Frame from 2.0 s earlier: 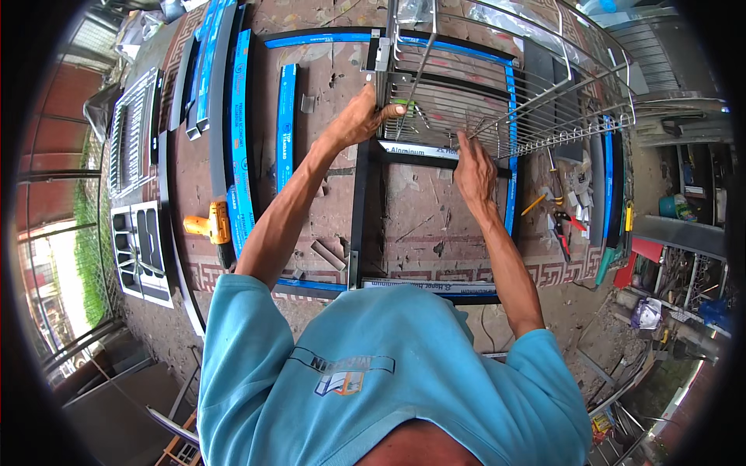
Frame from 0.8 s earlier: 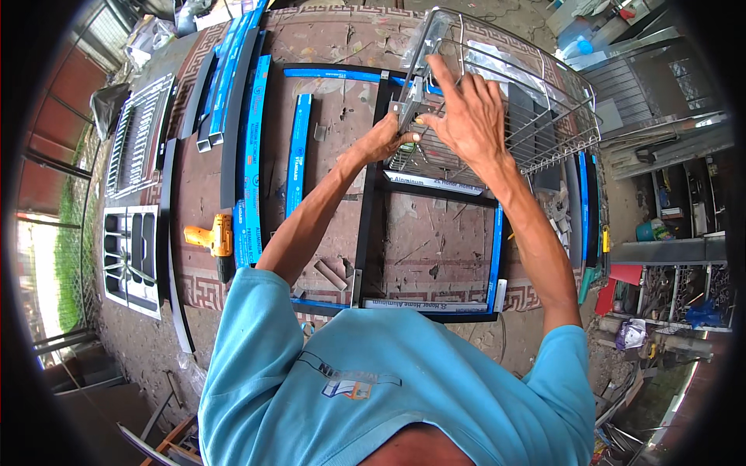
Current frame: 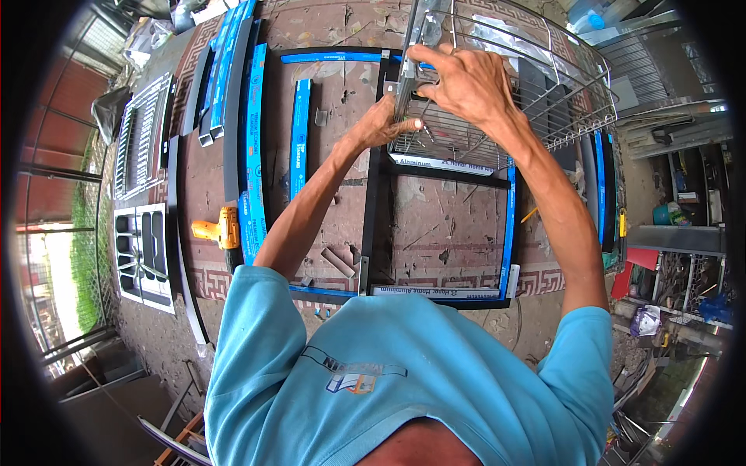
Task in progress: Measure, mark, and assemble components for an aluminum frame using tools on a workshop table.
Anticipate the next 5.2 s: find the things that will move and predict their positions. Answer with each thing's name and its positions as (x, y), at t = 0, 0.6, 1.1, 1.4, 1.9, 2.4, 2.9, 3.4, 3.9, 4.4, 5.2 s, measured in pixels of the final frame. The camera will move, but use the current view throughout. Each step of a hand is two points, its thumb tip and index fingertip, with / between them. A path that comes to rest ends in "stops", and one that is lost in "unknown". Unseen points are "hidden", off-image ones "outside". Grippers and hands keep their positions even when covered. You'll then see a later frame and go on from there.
metal drawer slide rail: (409, 76) (405, 79) (404, 87) (403, 87) (392, 95) (378, 102) (400, 90) (389, 79) (391, 88) (402, 79) (401, 81)
left hand: (423, 129)/(411, 100) (417, 132)/(403, 103) (381, 140)/(368, 114) (387, 144)/(383, 127) (397, 144)/(390, 123) (390, 148)/(394, 126) (399, 142)/(388, 121) (403, 137)/(391, 113) (404, 141)/(383, 121) (407, 139)/(394, 109) (403, 137)/(385, 110)
right hand: (430, 85)/(412, 53) (432, 84)/(411, 53) (428, 85)/(410, 55) (428, 83)/(407, 54) (417, 103)/(410, 53) (412, 107)/(409, 48) (424, 94)/(405, 44) (430, 93)/(408, 43) (434, 82)/(413, 29) (418, 83)/(423, 26) (423, 74)/(435, 62)

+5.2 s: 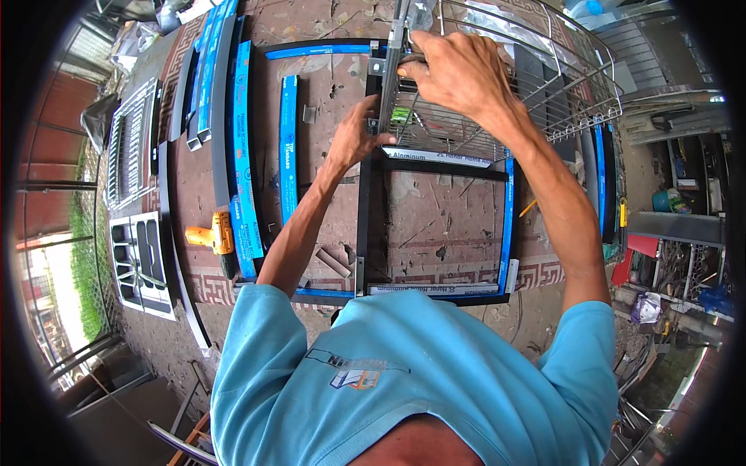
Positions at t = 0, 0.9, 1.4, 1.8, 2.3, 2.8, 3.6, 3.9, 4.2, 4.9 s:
chrome wire basket: (501, 79) (509, 80) (501, 74) (501, 77) (493, 75) (489, 78) (490, 81) (493, 82) (503, 94) (508, 101)
metal drawer slide rail: (392, 76) (396, 72) (398, 78) (395, 77) (396, 74) (398, 77) (396, 77) (398, 76) (397, 86) (394, 91)
short black aluminum bar with blue film: (288, 151) (288, 151) (288, 151) (288, 151) (288, 151) (292, 84) (359, 66) (362, 72) (351, 76) (335, 78)
left hand: (396, 133)/(376, 106) (421, 168)/(424, 151) (414, 172)/(422, 155) (362, 164)/(356, 156) (304, 164)/(271, 154) (321, 107)/(298, 66) (373, 130)/(364, 87) (370, 138)/(369, 97) (364, 148)/(364, 122) (368, 150)/(371, 138)
right hand: (414, 69)/(427, 56) (421, 69)/(431, 60) (419, 83)/(430, 68) (419, 79)/(428, 64) (419, 73)/(432, 64) (424, 72)/(437, 63) (423, 70)/(432, 56) (425, 71)/(430, 56) (421, 72)/(443, 70) (426, 69)/(445, 74)

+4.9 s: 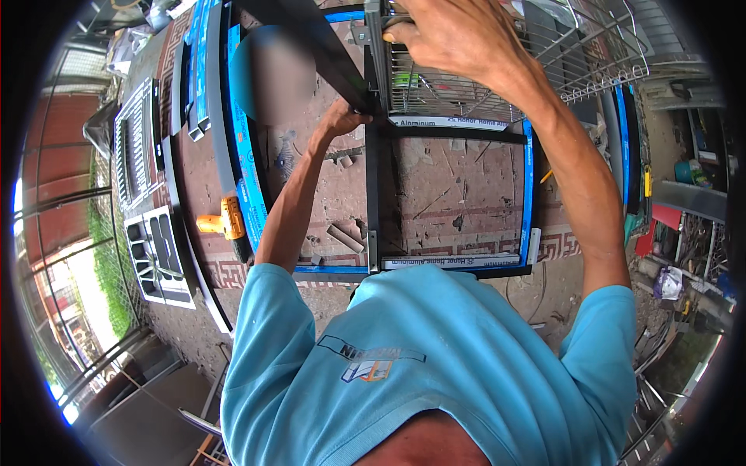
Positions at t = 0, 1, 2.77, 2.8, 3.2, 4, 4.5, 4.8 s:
chrome wire basket: (513, 52) (469, 69) (495, 81) (495, 82) (479, 74) (426, 31) (486, 33) (488, 35)
metal drawer slide rail: (378, 52) (386, 52) (483, 127) (483, 127) (468, 116) (399, 48) (391, 50) (387, 55)
short black aluminum bar with blue film: (321, 49) (379, 21) (263, 194) (263, 193) (263, 193) (235, 180) (255, 175) (258, 182)
left hand: (372, 119)/(374, 106) (378, 116)/(374, 80) (329, 153)/(307, 136) (329, 153)/(307, 136) (331, 154)/(311, 136) (326, 146)/(317, 132) (336, 139)/(336, 130) (353, 150)/(347, 145)
right hand: (411, 24)/(435, 27) (410, 24)/outside (540, 76)/(559, 38) (539, 75)/(558, 39) (516, 61)/(535, 23) (427, 43)/(436, 13) (422, 25)/(440, 9) (413, 34)/(435, 16)

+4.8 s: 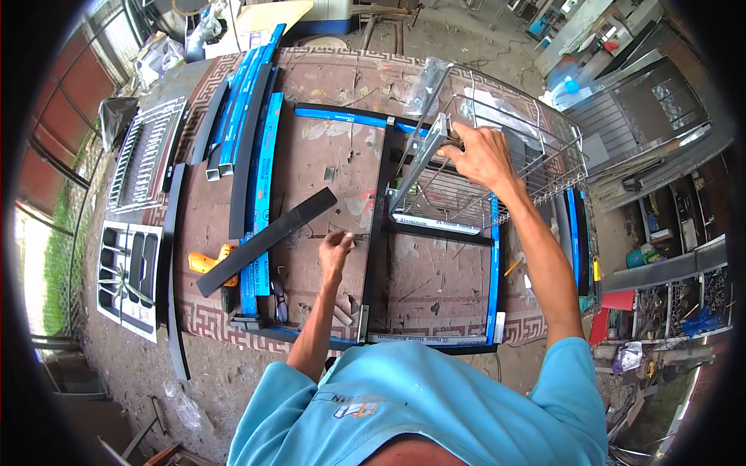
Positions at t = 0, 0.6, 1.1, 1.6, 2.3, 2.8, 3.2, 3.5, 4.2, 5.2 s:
chrome wire basket: (490, 157) (491, 167) (488, 168) (464, 37) (375, 63) (376, 82) stops
metal drawer slide rail: (422, 161) (414, 155) (420, 179) (299, 206) (306, 116) (339, 97) hidden hidden hidden hidden
left hand: (354, 235)/(346, 231) (422, 188)/(414, 161) (421, 199)/(415, 177) (275, 194)/(297, 187) (313, 111)/(314, 135) (365, 97)/(355, 84) (301, 146)/(297, 160) (298, 278)/(303, 277) (386, 262)/(371, 247) (331, 245)/(333, 243)
right hand: (443, 150)/(458, 140) (503, 174)/(535, 139) (533, 135)/(544, 134) outside (370, 96)/(380, 91) (472, 271)/(485, 257) (451, 316)/(456, 310) (442, 315)/(446, 307) (472, 338)/(484, 325) (481, 316)/(482, 310)

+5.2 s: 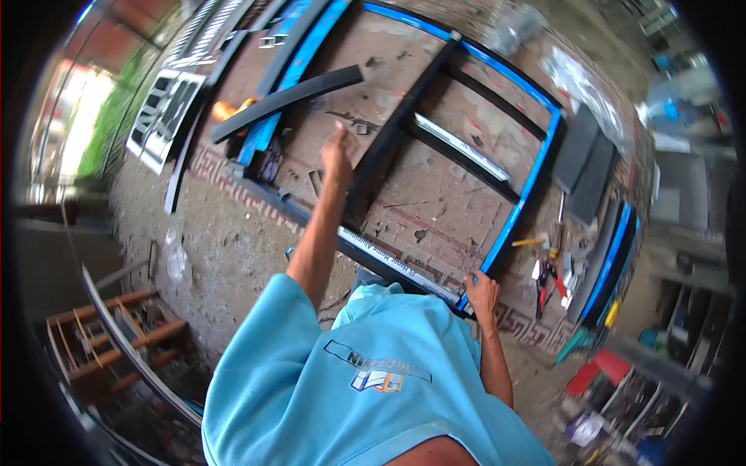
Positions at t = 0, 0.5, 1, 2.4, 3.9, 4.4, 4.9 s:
short black aluminum bar with blue film: (286, 99) (295, 89) (347, 142) (359, 203) (430, 180) (396, 198) (408, 190)
yellow pencil: (527, 242) (527, 242) (517, 234) (478, 245) (553, 289) (533, 281) (540, 284)
left hand: (328, 128)/(336, 131) (310, 80)/(322, 81) (367, 176)/(366, 175) (392, 227)/(372, 225) (451, 207)/(434, 202) (409, 216)/(403, 219) (430, 228)/(422, 218)
right hand: (462, 274)/(468, 269) (484, 274)/(486, 276) (511, 228)/(507, 233) (461, 239)/(457, 232) (538, 285)/(535, 281) (519, 283)/(528, 278) (525, 280)/(533, 277)

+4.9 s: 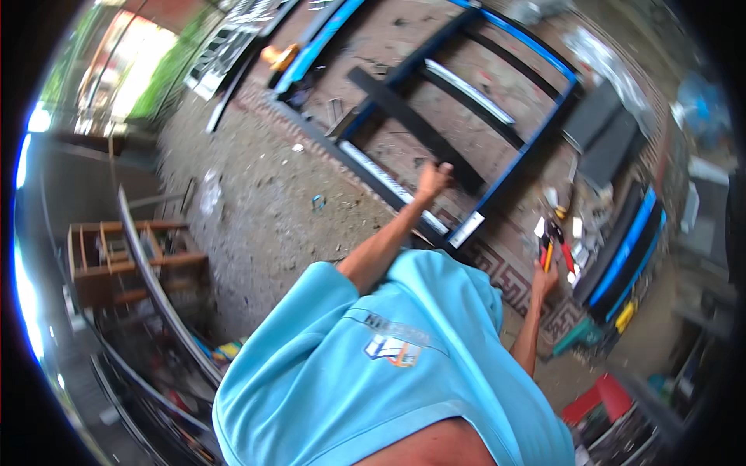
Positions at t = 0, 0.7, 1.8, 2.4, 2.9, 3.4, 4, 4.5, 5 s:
short black aluminum bar with blue film: (416, 126) (403, 124) (400, 130) stops
yellow pencil: (548, 257) (550, 250) hidden (576, 310) (635, 206) (631, 154) (699, 149) (486, 149) (476, 86)
metal try square: hidden hidden hidden hidden (642, 157) (662, 144) (682, 130) (496, 120) (430, 65)
left hand: (439, 174)/(434, 166) (445, 166)/(446, 174) (378, 170)/(383, 156) (373, 149)/(372, 142) (382, 183)/(380, 167) (391, 189)/(384, 173) (397, 184)/(388, 167) (461, 118)/(469, 129) (424, 62)/(422, 71)
right hand: (534, 254)/(544, 254) (536, 255)/(547, 254) (394, 286)/(391, 291) (568, 304)/(578, 321) (627, 213)/(635, 216) (635, 167)/(637, 164) (695, 160)/(708, 144) (473, 141)/(472, 139) (466, 97)/(480, 80)

